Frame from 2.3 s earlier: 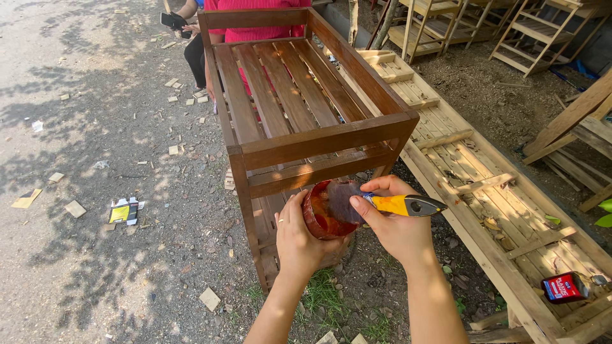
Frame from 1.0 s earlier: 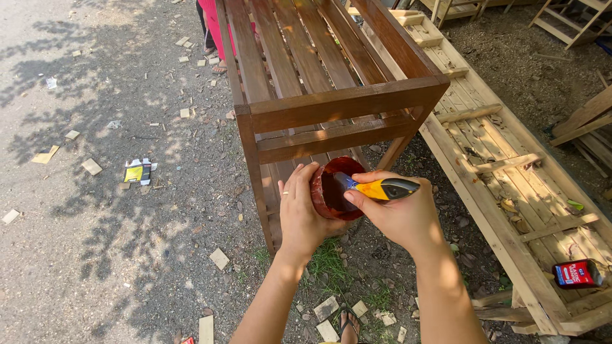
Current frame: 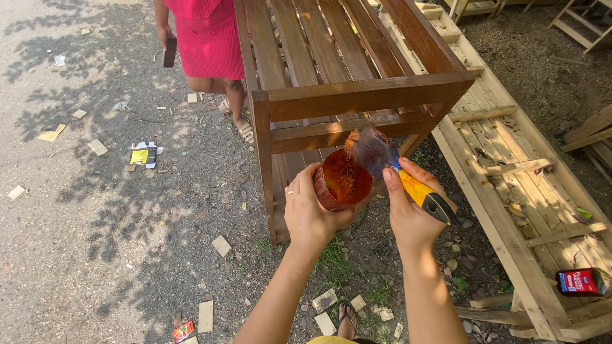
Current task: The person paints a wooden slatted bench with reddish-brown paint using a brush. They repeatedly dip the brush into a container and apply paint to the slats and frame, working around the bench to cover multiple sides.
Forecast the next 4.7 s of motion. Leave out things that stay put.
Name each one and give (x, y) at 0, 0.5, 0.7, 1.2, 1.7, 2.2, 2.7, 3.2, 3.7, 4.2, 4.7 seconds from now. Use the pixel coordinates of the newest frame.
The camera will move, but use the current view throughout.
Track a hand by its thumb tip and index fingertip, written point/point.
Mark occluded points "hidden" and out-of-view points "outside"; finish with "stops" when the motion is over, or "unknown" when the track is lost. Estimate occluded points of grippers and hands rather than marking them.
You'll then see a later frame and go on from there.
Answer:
red plastic paint cup: (342, 182) (351, 181) (346, 183) (342, 187) (362, 200) (339, 187) (306, 187) (296, 189) (298, 184) (320, 176) (338, 178)
yellow-handled paintbrush: (403, 176) (408, 169) (406, 171) (398, 184) (401, 166) (404, 189) (364, 163) (415, 147) (416, 138) (392, 131) (472, 132)
left hand: (350, 209)/(319, 167) (356, 207)/(331, 167) (352, 209)/(323, 166) (355, 209)/(320, 162) (358, 231)/(340, 178) (346, 217)/(317, 169) (317, 212)/(281, 174) (309, 213)/(270, 177) (311, 207)/(270, 174) (336, 199)/(292, 164) (354, 201)/(312, 168)
right hand: (389, 172)/(402, 162) (396, 165)/(410, 159) (397, 168)/(410, 162) (387, 184)/(402, 184) (391, 161)/(405, 166) (391, 182)/(404, 185) (352, 165)/(363, 153) (401, 147)/(412, 138) (399, 138)/(409, 128) (385, 136)/(393, 127) (463, 129)/(475, 125)

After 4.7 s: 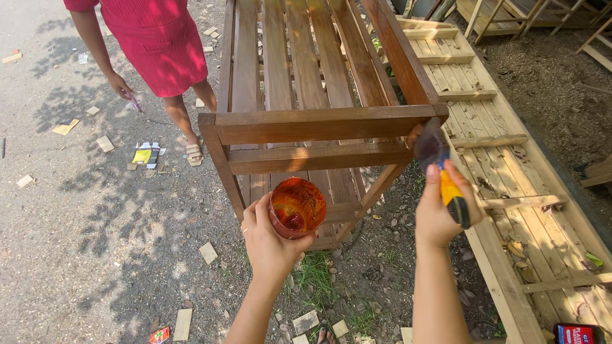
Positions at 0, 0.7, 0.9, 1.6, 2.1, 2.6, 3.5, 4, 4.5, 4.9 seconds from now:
red plastic paint cup: (296, 207) (274, 213) (261, 216) (223, 216) (142, 211) (140, 183) (195, 109) (194, 84) (196, 73) (189, 61)
yellow-handled paintbrush: (442, 172) (430, 192) (356, 191) (325, 187) (222, 209) (175, 169) (177, 81) (216, 105) (226, 122) (222, 80)
left hand: (312, 233)/(269, 195) (292, 237)/(246, 203) (278, 239)/(232, 205) (240, 239)/(190, 203) (164, 221)/(135, 198) (157, 205)/(117, 177) (198, 127)/(189, 96) (173, 97)/(205, 77) (171, 77)/(216, 72) (164, 61)/(209, 62)
right hand: (432, 168)/(446, 164) (422, 186)/(432, 182) (353, 191)/(361, 185) (324, 187)/(335, 181) (214, 208)/(225, 199) (166, 167)/(174, 159) (176, 79)/(181, 69) (220, 97)/(229, 98) (231, 118)/(231, 120) (226, 81)/(224, 76)

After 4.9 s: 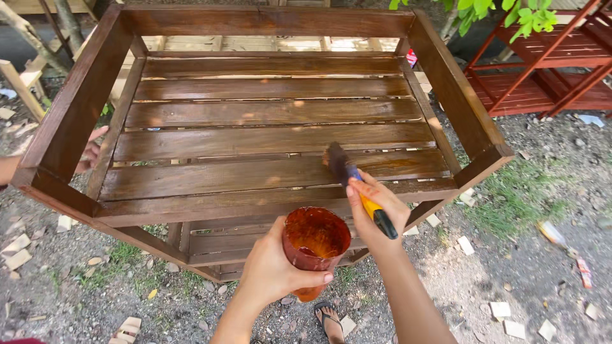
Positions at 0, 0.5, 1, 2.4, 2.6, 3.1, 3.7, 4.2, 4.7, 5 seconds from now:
red plastic paint cup: (316, 245) (300, 247) (279, 240) (283, 177) (266, 156) (259, 146) (268, 126) (271, 97) (259, 90) (259, 90)
yellow-handled paintbrush: (359, 189) (384, 177) (441, 168) (388, 153) (398, 145) (385, 136) (410, 116) (387, 115) (347, 108) (384, 105)
left hand: (331, 276)/(305, 221) (307, 283)/(293, 221) (289, 275)/(273, 213) (308, 212)/(275, 160) (298, 188)/(258, 143) (292, 174)/(246, 133) (302, 152)/(255, 114) (306, 119)/(257, 86) (295, 115)/(242, 80) (292, 112)/(241, 78)
right hand: (356, 186)/(360, 183) (379, 172)/(377, 172) (429, 163)/(434, 157) (380, 153)/(382, 151) (389, 148)/(393, 143) (377, 140)/(377, 134) (402, 111)/(401, 107) (380, 115)/(381, 109) (337, 110)/(338, 102) (377, 103)/(377, 102)

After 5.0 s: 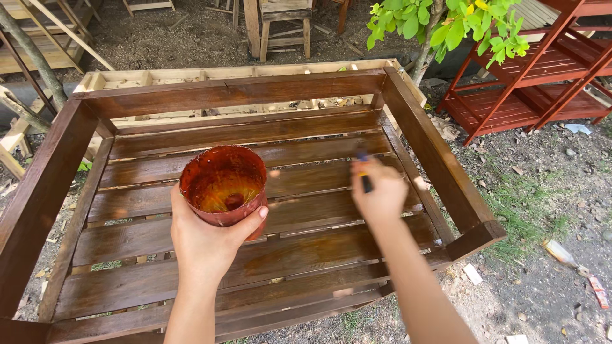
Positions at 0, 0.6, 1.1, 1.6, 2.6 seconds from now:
red plastic paint cup: (225, 187) (229, 178) (206, 180) (173, 196) (86, 252)
yellow-handled paintbrush: (364, 170) (361, 146) (384, 138) (277, 152) (390, 232)
left hand: (262, 207)/(205, 176) (268, 196)/(208, 168) (248, 194)/(186, 172) (217, 210)/(151, 186) (126, 285)/(72, 229)
right hand: (357, 168)/(357, 168) (357, 146)/(355, 144) (375, 136)/(374, 131) (268, 153)/(268, 148) (377, 220)/(379, 213)

